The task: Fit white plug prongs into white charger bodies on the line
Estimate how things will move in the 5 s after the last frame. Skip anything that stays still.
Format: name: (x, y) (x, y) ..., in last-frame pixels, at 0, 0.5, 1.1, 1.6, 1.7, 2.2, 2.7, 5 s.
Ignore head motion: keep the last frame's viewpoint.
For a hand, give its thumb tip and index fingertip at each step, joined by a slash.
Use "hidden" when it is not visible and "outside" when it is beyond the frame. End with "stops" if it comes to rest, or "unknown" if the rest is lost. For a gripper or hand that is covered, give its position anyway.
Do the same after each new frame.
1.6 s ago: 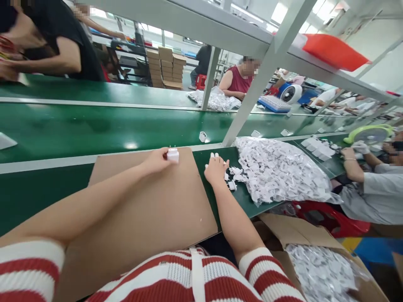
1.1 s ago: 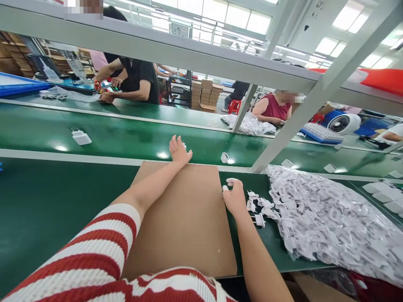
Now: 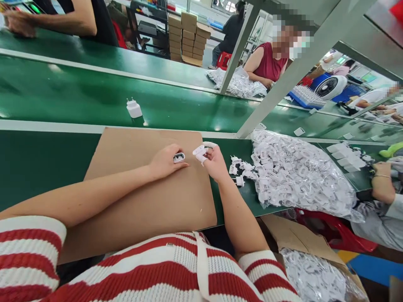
white charger body: (179, 157) (168, 158) (166, 162) (159, 162) (157, 162) (154, 162) (155, 160) hidden
white plug prong cap: (200, 154) (182, 158) (177, 157) (168, 162) (167, 162) (162, 162) (164, 160) hidden
left hand: (189, 165)/(183, 153) (186, 170)/(187, 159) (186, 174)/(187, 165) (189, 172)/(180, 170) stops
right hand: (197, 156)/(201, 144) (192, 160)/(190, 156) (191, 160)/(192, 153) (190, 166)/(184, 164) (191, 167)/(185, 166) (191, 166)/(184, 164) (194, 168)/(187, 170) (208, 146)/(209, 142)

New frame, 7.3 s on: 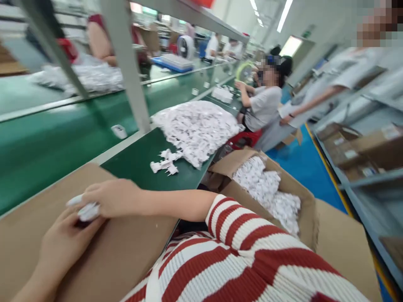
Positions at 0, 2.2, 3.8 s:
white charger body: (86, 215) outside outside
white charger body: (119, 131) (119, 131) (96, 218)
white plug prong cap: hidden (119, 173) (93, 216)

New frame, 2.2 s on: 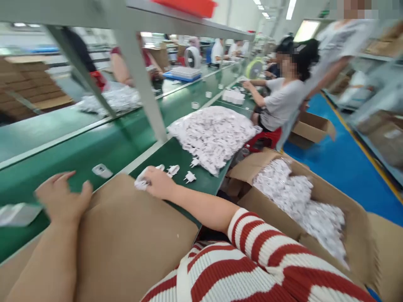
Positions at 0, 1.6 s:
white charger body: (102, 171) (116, 233)
white plug prong cap: (142, 182) (123, 223)
right hand: (144, 185)/(139, 183) (132, 221)/(118, 226)

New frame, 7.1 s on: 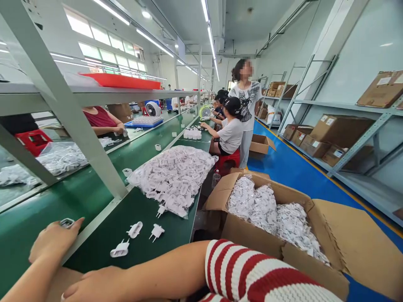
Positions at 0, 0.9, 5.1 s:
white charger body: (66, 224) outside hidden
white charger body: (128, 172) hidden outside
white plug prong cap: (120, 249) (120, 249) (66, 299)
left hand: (90, 220)/(70, 227) outside outside
right hand: outside outside outside/(69, 296)

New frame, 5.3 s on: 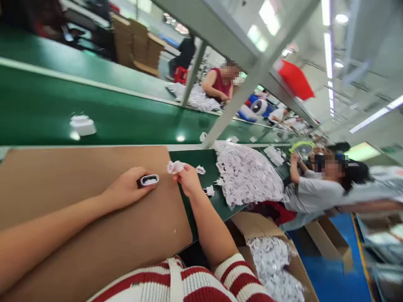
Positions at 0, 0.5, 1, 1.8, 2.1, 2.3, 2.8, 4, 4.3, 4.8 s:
white plug prong cap: (174, 168) (162, 174) (152, 182) (161, 174) (157, 177) (151, 181) (151, 180) hidden hidden hidden
white plug prong cap: (200, 169) (200, 169) (200, 169) (200, 169) (200, 169) (200, 169) (200, 169) (190, 159) (187, 156) (182, 158)
right hand: (172, 163)/(173, 169) (164, 171)/(168, 171) (157, 181)/(154, 176) (164, 172)/(165, 167) (159, 176)/(161, 170) (157, 181)/(153, 174) (160, 182)/(151, 181) (190, 163)/(193, 157) (181, 159)/(184, 150) (176, 160)/(179, 152)

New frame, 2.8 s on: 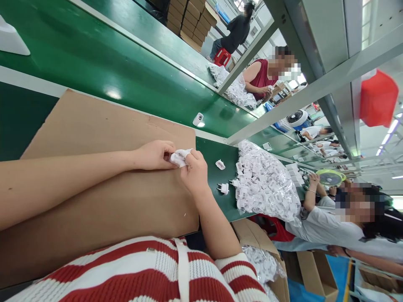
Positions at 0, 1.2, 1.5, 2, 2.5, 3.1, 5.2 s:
white charger body: (174, 158) hidden hidden hidden hidden (82, 65) hidden
white charger body: (198, 119) (198, 119) hidden hidden hidden (174, 161) hidden
white plug prong cap: (180, 158) hidden hidden hidden hidden (74, 50) hidden
white plug prong cap: (220, 164) (216, 149) (215, 145) (211, 145) (201, 154) (191, 156) hidden
white plug prong cap: (224, 188) (224, 188) (224, 188) (224, 188) (224, 188) (224, 188) (197, 151)
right hand: (185, 162)/(177, 158) (213, 153)/(217, 148) (207, 146)/(212, 137) (204, 145)/(208, 137) (193, 154)/(196, 148) (191, 155)/(191, 149) (190, 154)/(199, 146)

